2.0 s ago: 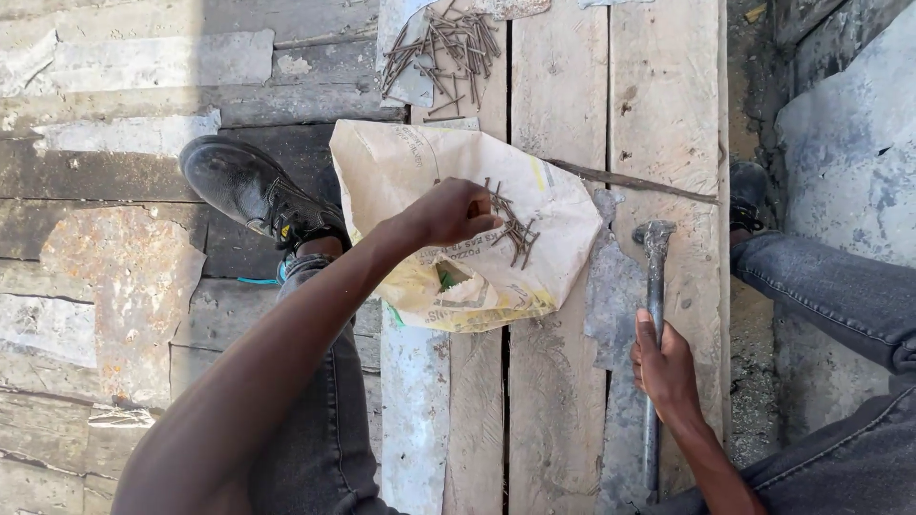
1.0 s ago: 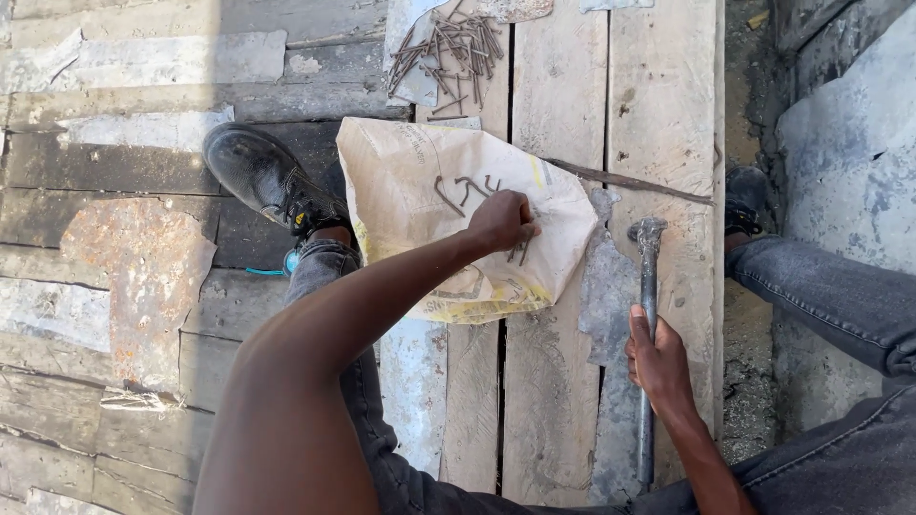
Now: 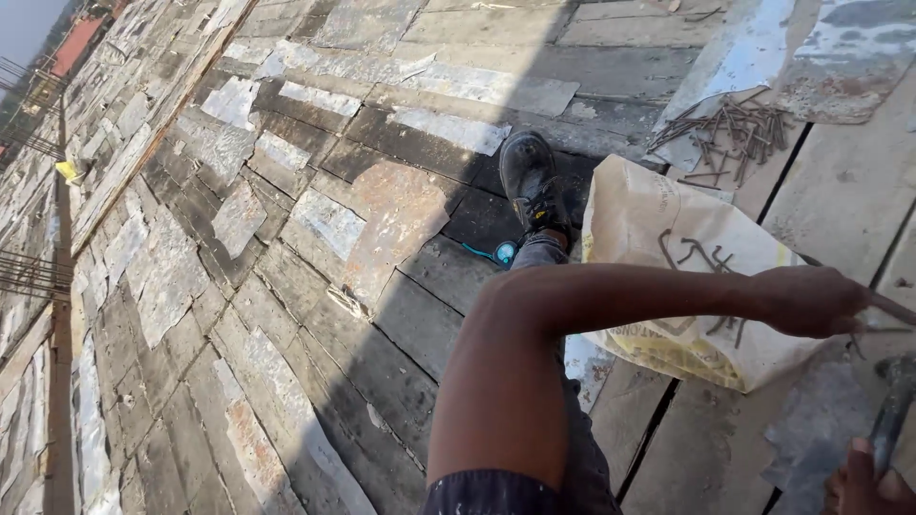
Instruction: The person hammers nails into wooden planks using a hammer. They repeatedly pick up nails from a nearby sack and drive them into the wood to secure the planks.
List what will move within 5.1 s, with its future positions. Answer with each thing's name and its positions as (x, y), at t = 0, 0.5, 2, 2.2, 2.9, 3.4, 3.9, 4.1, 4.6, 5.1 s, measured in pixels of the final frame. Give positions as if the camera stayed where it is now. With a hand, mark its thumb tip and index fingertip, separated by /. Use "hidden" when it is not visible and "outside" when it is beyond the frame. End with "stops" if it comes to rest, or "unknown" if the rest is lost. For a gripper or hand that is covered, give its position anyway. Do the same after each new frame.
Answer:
metal claw hammer: (887, 429) (905, 484) outside outside outside hidden outside outside outside outside
long rusty nail: (876, 329) (863, 358) outside (886, 395) outside outside outside outside outside outside
left hand: (867, 333)/(859, 325) (858, 336)/(798, 333) (892, 407)/(876, 404) (879, 390)/(847, 390) outside outside outside outside outside outside
right hand: (858, 439)/(846, 496) (878, 461)/(877, 506) outside/(885, 496) unknown

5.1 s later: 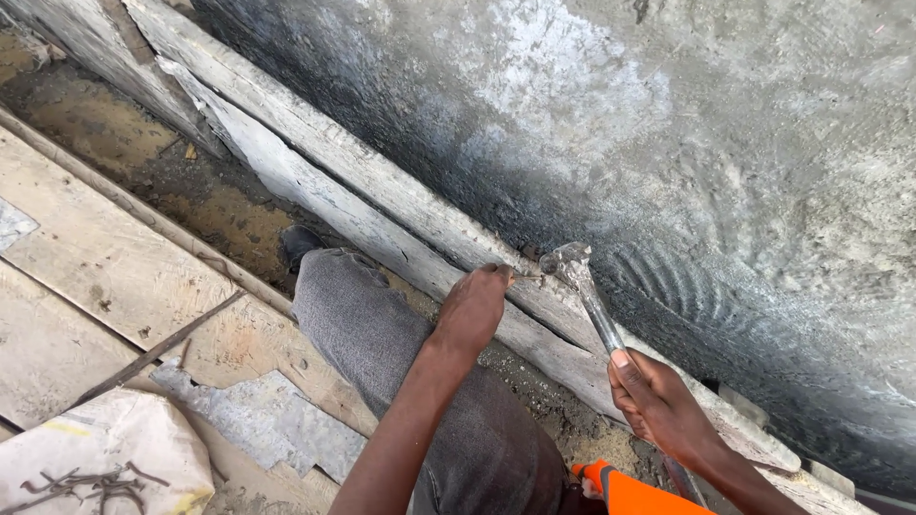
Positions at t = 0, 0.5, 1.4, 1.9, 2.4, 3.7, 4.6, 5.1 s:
metal claw hammer: (617, 352) (614, 353) (647, 341) (646, 336) (655, 333) (646, 331) (631, 356) (629, 356)
long rusty nail: (522, 276) (523, 280) (523, 271) (527, 272) (530, 272) (525, 296) (522, 279) (527, 275)
left hand: (495, 286)/(507, 278) (495, 286)/(512, 280) (501, 285)/(511, 282) (500, 291)/(507, 284) (506, 286)/(513, 282) (521, 300)/(520, 324) (510, 295)/(520, 306) (499, 284)/(512, 268)
right hand: (619, 366)/(614, 395) (616, 364)/(615, 396) (641, 360)/(638, 390) (643, 353)/(644, 382) (655, 359)/(652, 387) (642, 343)/(635, 356) (624, 360)/(631, 389) (618, 361)/(632, 392)

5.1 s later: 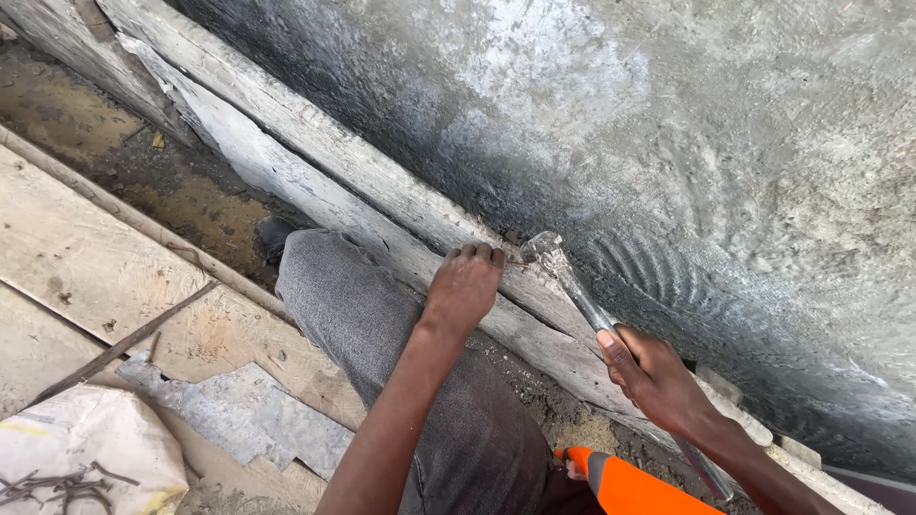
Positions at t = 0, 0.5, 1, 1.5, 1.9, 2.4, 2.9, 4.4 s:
metal claw hammer: (611, 338) (614, 330) (623, 324) (642, 323) (624, 329) (621, 316) (545, 261) (303, 342)
long rusty nail: (511, 260) (511, 260) (512, 258) (514, 256) (515, 254) (504, 239) (372, 246) (235, 334)
left hand: (482, 269)/(495, 253) (484, 270)/(492, 252) (486, 272)/(493, 250) (490, 267)/(496, 249) (490, 268)/(494, 254) (487, 257)/(490, 273) (364, 238)/(384, 256) (219, 340)/(220, 339)
right hand: (600, 342)/(614, 373) (609, 339)/(614, 368) (624, 342)/(620, 367) (633, 330)/(642, 365) (617, 334)/(624, 368) (620, 322)/(623, 354) (549, 266)/(541, 310) (291, 323)/(299, 358)

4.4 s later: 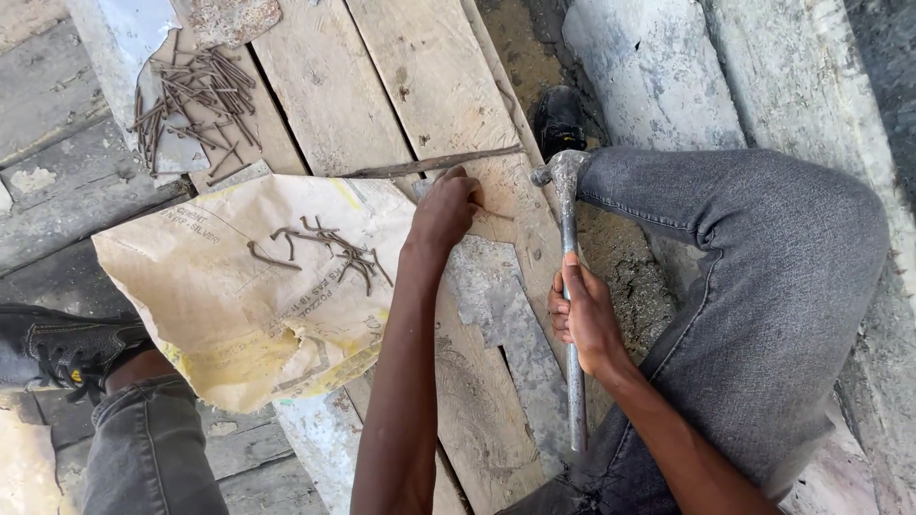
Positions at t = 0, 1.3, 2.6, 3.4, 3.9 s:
metal claw hammer: (571, 279) (564, 258) (555, 275) (555, 257) (563, 285)
long rusty nail: (491, 213) (496, 198) (495, 201) (490, 187) (519, 209)
left hand: (476, 210)/(478, 210) (489, 202)/(483, 213) (491, 203)/(486, 209) (486, 194)/(480, 203) (511, 209)/(500, 214)
right hand: (572, 254)/(557, 290) (562, 255)/(552, 291) (552, 265)/(543, 299) (557, 259)/(547, 292) (565, 270)/(555, 306)

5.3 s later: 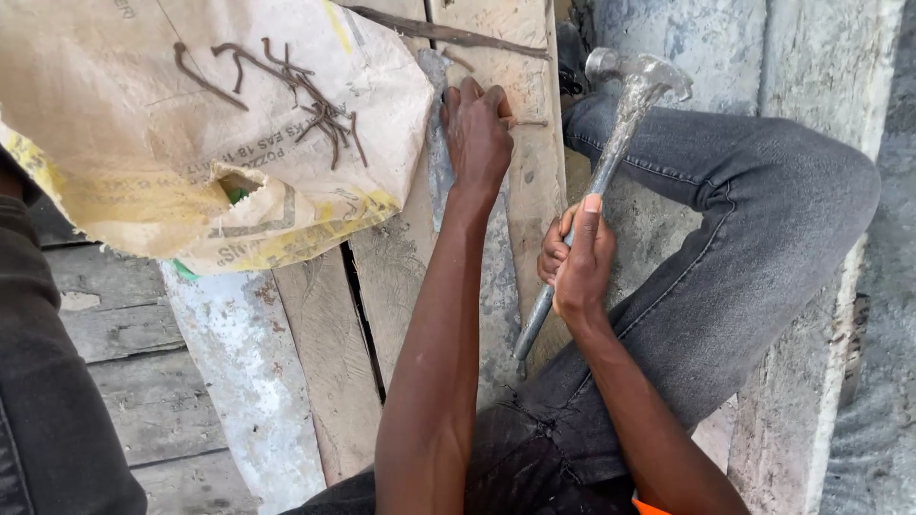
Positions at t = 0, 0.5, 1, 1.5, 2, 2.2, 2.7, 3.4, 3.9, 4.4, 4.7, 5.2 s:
metal claw hammer: (590, 203) (583, 196) (580, 198) (591, 204) (567, 211) (572, 212) (608, 196) (565, 205) (549, 214) (558, 216) (609, 218) (584, 215)
left hand: (495, 119)/(502, 126) (505, 120)/(503, 126) (503, 121)/(501, 127) (504, 126)/(502, 130) (502, 129)/(503, 131) (503, 128)/(505, 131) (497, 128)/(503, 133) (504, 124)/(508, 128) (494, 129)/(506, 129) (502, 128)/(506, 124) (514, 134)/(510, 116) (503, 95)/(500, 106)
right hand: (588, 209)/(563, 243) (574, 204)/(560, 237) (568, 209)/(552, 230) (582, 210)/(564, 240) (559, 217)/(543, 232) (562, 214)/(548, 238) (602, 202)/(579, 233) (564, 206)/(550, 239) (544, 209)/(530, 229) (557, 210)/(542, 240) (610, 212)/(583, 240) (581, 218)/(561, 253)

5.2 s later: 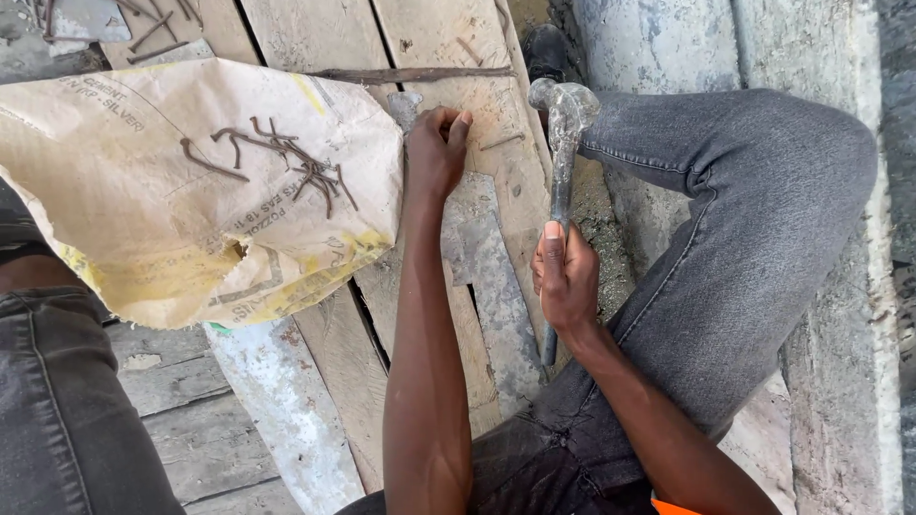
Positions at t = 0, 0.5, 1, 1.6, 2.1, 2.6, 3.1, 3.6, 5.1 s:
metal claw hammer: (557, 222) (541, 238) (567, 255) (548, 250) (545, 240) (541, 256) stops
long rusty nail: (501, 142) (501, 142) (508, 141) (371, 60) outside hidden hidden hidden hidden
left hand: (470, 116)/(472, 126) (472, 109)/(472, 123) (525, 142)/(506, 133) (360, 27)/(361, 37) outside (233, 137)/(201, 157) (211, 146)/(192, 165) (201, 113)/(207, 160) (363, 207)/(317, 206)
right hand: (554, 225)/(542, 262) (543, 225)/(531, 262) (575, 232)/(554, 269) (547, 234)/(536, 268) (543, 226)/(535, 264) (540, 230)/(532, 265) stops

